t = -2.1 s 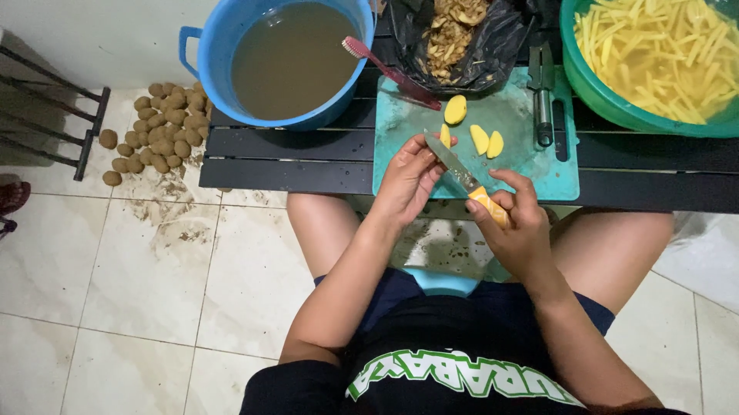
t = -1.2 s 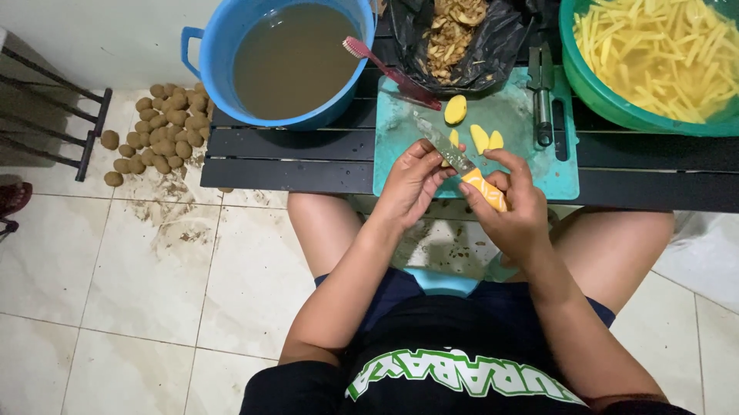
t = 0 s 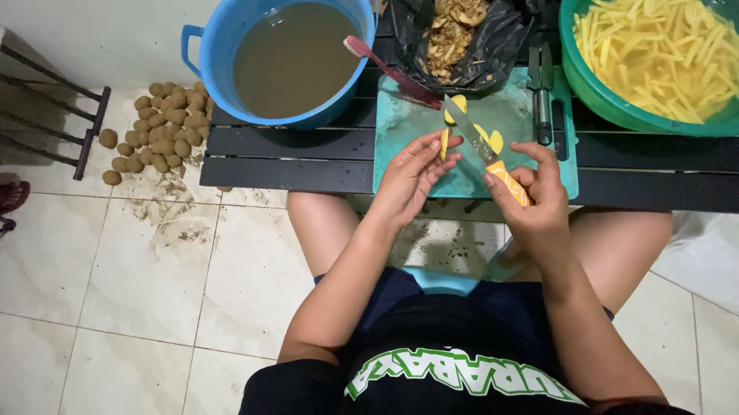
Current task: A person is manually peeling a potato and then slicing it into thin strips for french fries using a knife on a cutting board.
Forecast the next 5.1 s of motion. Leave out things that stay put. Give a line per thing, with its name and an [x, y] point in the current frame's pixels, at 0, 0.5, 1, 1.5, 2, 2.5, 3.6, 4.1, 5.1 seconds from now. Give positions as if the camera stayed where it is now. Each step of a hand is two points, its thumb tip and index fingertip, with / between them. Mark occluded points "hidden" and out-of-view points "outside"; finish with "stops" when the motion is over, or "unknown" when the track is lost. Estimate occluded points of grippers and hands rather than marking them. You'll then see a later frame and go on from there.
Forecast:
knife with orange patterned handle: [487, 154] [485, 163] [475, 171] [472, 174] [473, 174] [469, 166] [465, 161] [491, 141] [467, 172]
peeled yellow potato slice: [445, 143] [442, 143] [451, 138] [451, 138] [453, 139] [459, 142] [455, 145] [445, 141] [443, 141]
left hand: [437, 144]/[447, 131] [439, 144]/[432, 131] [443, 149]/[435, 142] [443, 153]/[431, 144] [444, 151]/[432, 138] [449, 156]/[438, 142] [447, 156]/[434, 143] [437, 146]/[427, 135] [432, 152]/[424, 139]
right hand: [491, 179]/[515, 146] [490, 184]/[509, 156] [477, 189]/[495, 163] [476, 196]/[499, 167] [476, 196]/[498, 168] [471, 185]/[493, 159] [467, 181]/[491, 152] [493, 170]/[520, 139] [471, 197]/[492, 165]

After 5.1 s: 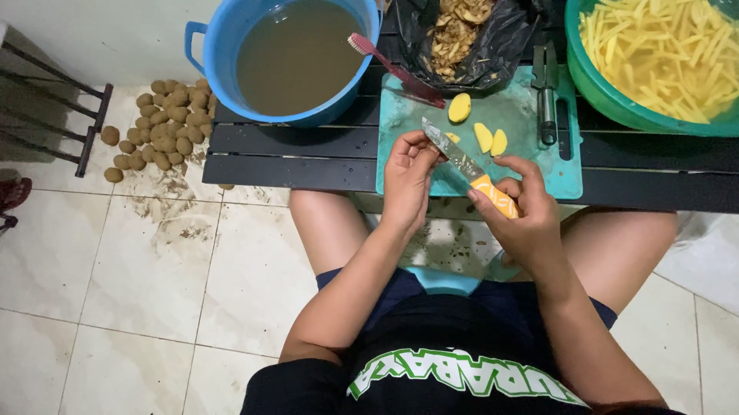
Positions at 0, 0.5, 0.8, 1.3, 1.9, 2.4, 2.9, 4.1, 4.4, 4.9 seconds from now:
knife with orange patterned handle: [471, 171] [474, 170] [490, 152] [467, 170] [466, 166] [466, 164] [484, 158] [486, 167] [474, 175] [478, 178]
peeled yellow potato slice: [447, 139] [448, 141] [443, 142] [442, 135] [448, 138] [446, 137] [448, 145] [436, 133] [439, 127] [443, 127]
right hand: [475, 196]/[497, 163] [477, 198]/[499, 164] [491, 179]/[517, 146] [471, 196]/[492, 166] [469, 192]/[493, 161] [471, 191]/[494, 157] [484, 185]/[511, 149] [486, 189]/[505, 161] [479, 199]/[497, 170] [484, 204]/[501, 172]

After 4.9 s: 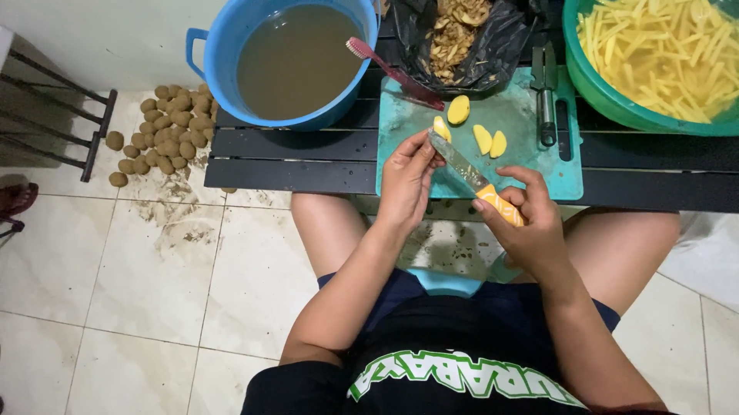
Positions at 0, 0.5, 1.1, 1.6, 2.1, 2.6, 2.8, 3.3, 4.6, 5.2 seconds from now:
peeled yellow potato slice: [441, 130] [443, 129] [447, 133] [437, 126] [451, 141] [454, 147] [449, 143] [457, 149] [421, 129] [420, 117]
left hand: [431, 143]/[434, 130] [433, 142]/[435, 131] [437, 148]/[438, 141] [428, 139]/[431, 132] [444, 152]/[443, 148] [445, 155]/[448, 146] [439, 153]/[442, 144] [447, 159]/[450, 150] [414, 132]/[419, 126] [412, 119]/[416, 113]
right hand: [482, 206]/[499, 174] [485, 210]/[502, 175] [482, 207]/[500, 171] [485, 209]/[505, 168] [474, 203]/[496, 163] [474, 203]/[496, 163] [481, 206]/[503, 166] [488, 205]/[510, 161] [483, 195]/[495, 167] [474, 193]/[487, 168]

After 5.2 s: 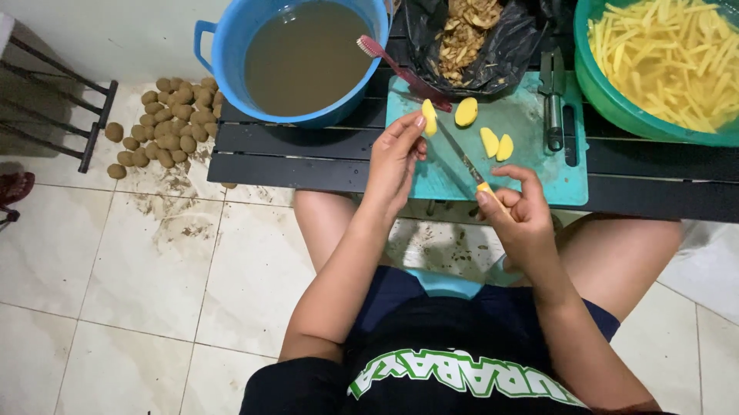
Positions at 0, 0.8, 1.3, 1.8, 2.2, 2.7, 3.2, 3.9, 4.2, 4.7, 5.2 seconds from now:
knife with orange patterned handle: [476, 175] [469, 207] [535, 193] [531, 194] [532, 191] [527, 195] [533, 197] [523, 215] [542, 215] [537, 248] [556, 209]
peeled yellow potato slice: [430, 118] [420, 137] [427, 139] [427, 141] stops
left hand: [422, 120]/[426, 114] [418, 140]/[417, 136] [423, 142]/[425, 139] [423, 145]/[425, 143] stops
right hand: [482, 196]/[496, 172] [481, 229]/[483, 221] [547, 205]/[545, 206] [542, 205]/[541, 209] [548, 199]/[541, 205] [543, 203]/[539, 208] [552, 207]/[544, 210] [547, 224]/[539, 231] [556, 228]/[546, 230] [549, 265]/[536, 266] [552, 239]/[566, 227]

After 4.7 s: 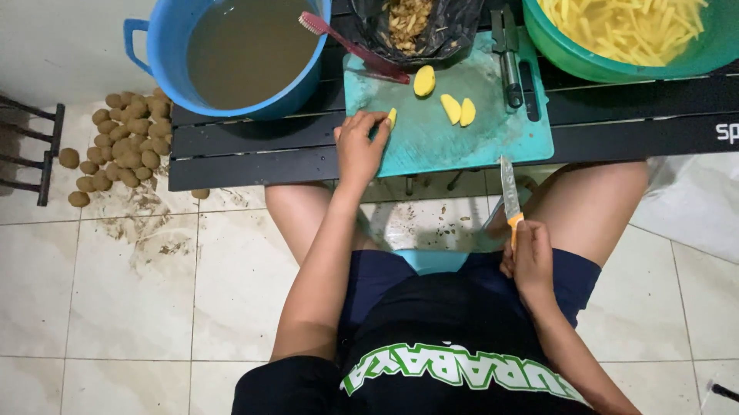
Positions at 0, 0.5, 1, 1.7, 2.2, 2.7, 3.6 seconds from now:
knife with orange patterned handle: [512, 207] [523, 164] [506, 192] [537, 202] [542, 214] [528, 158] [445, 164]
peeled yellow potato slice: [391, 118] [391, 118] [391, 118] [390, 119] [390, 118] [388, 118] [411, 135]
left hand: [388, 120]/[388, 119] [387, 121]/[388, 120] [387, 121]/[388, 119] [387, 121]/[387, 120] [385, 122]/[388, 118] [384, 120]/[384, 118] [404, 138]/[403, 135]
right hand: [524, 221]/[513, 225] [523, 195]/[535, 182] [498, 224]/[509, 213] [545, 225]/[551, 213] [558, 228]/[551, 223] [532, 178]/[537, 163] [456, 186]/[457, 179]

